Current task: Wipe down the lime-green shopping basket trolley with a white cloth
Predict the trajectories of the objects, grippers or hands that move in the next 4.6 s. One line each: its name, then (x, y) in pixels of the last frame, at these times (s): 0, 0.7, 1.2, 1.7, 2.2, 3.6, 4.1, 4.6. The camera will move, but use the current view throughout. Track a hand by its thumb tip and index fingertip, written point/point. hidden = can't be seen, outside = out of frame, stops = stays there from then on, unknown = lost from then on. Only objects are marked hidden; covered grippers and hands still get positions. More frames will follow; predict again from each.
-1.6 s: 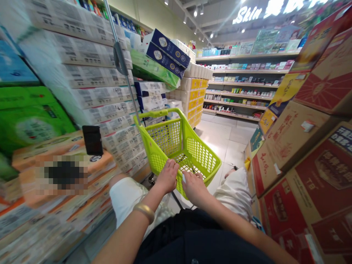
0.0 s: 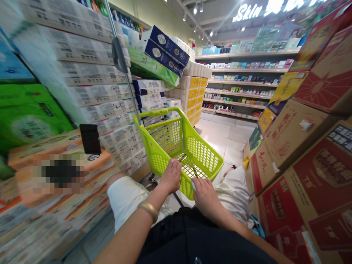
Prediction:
small white cloth: (194, 186) (189, 175) (179, 175) (185, 174) (183, 175) hidden hidden (204, 170)
left hand: (178, 179)/(183, 169) (168, 173)/(177, 159) (173, 180)/(179, 168) (172, 183)/(179, 168) (175, 183)/(182, 167) (175, 183)/(182, 172) stops
right hand: (198, 190)/(190, 181) (189, 178)/(186, 168) (179, 178)/(177, 170) (186, 177)/(182, 172) (186, 180)/(181, 172) (190, 179)/(184, 172) (199, 175)/(195, 168) (207, 174)/(202, 166)

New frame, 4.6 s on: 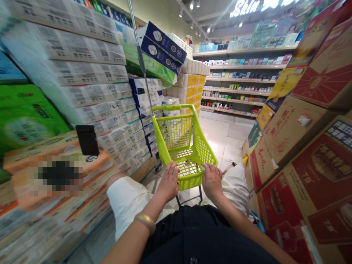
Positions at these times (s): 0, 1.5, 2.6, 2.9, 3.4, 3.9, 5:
right hand: (206, 172)/(201, 165) (198, 175)/(193, 167) (198, 175)/(193, 168) (192, 177)/(186, 171) (202, 172)/(197, 166) (208, 169)/(204, 164) (207, 170)/(203, 165)

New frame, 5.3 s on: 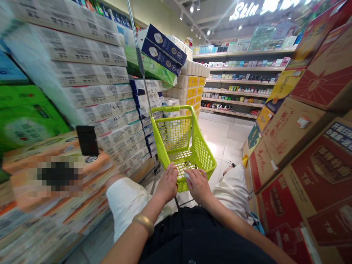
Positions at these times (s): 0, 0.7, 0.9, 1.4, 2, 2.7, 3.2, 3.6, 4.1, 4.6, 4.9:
small white cloth: (187, 177) (194, 175) (199, 172) (181, 177) hidden hidden hidden hidden hidden hidden (204, 169)
right hand: (188, 178)/(183, 172) (193, 173)/(191, 168) (197, 170)/(195, 166) (185, 181)/(178, 172) (184, 181)/(177, 172) (197, 179)/(190, 169) (197, 179)/(190, 169) (190, 181)/(183, 173) (189, 181)/(182, 173) (192, 179)/(185, 171) (207, 174)/(200, 166)

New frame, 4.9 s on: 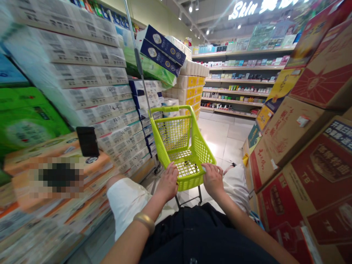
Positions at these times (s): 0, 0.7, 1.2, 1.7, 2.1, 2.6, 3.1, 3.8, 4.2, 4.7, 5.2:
left hand: (174, 183)/(180, 176) (173, 183)/(180, 176) (173, 183)/(179, 176) (175, 183)/(181, 176) (173, 184)/(180, 176) (173, 184)/(180, 176) (172, 184)/(179, 177) (168, 183)/(177, 176) (153, 176)/(163, 168) (179, 188)/(187, 176) (182, 188)/(185, 181)
right hand: (207, 174)/(200, 166) (205, 174)/(198, 167) (202, 175)/(196, 168) (199, 171)/(195, 168) (200, 171)/(196, 167) (200, 171)/(196, 168) (199, 171)/(195, 170) (203, 173)/(198, 173) (196, 177)/(192, 176) (189, 178)/(183, 177) (186, 178)/(180, 177)

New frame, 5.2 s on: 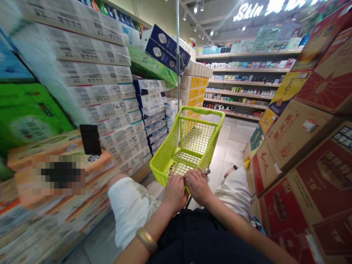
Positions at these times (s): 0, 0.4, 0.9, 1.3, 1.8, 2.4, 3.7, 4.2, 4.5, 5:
left hand: (184, 190)/(187, 182) (184, 190)/(185, 187) (181, 190)/(181, 187) (179, 190)/(181, 186) stops
right hand: (188, 180)/(182, 178) (190, 175)/(185, 174) (190, 169)/(185, 170) (191, 165)/(187, 166) (190, 165)/(186, 165) (185, 172)/(181, 172) (186, 172)/(182, 173) (184, 173)/(181, 174) (183, 176)/(179, 176) (183, 177)/(179, 178)

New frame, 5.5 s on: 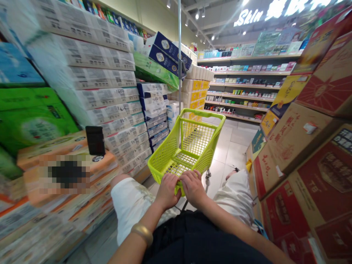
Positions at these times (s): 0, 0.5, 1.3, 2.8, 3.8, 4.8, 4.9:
lime-green shopping basket trolley: (186, 150) (187, 151) (189, 153) (197, 155) stops
left hand: (180, 189)/(180, 185) (183, 189)/(181, 185) (178, 186)/(174, 191) (179, 187)/(180, 177) stops
right hand: (184, 180)/(179, 180) (183, 180)/(178, 180) (189, 170)/(185, 171) (195, 166)/(191, 164) (194, 166)/(190, 165) (199, 163)/(195, 162) (194, 166)/(189, 166)

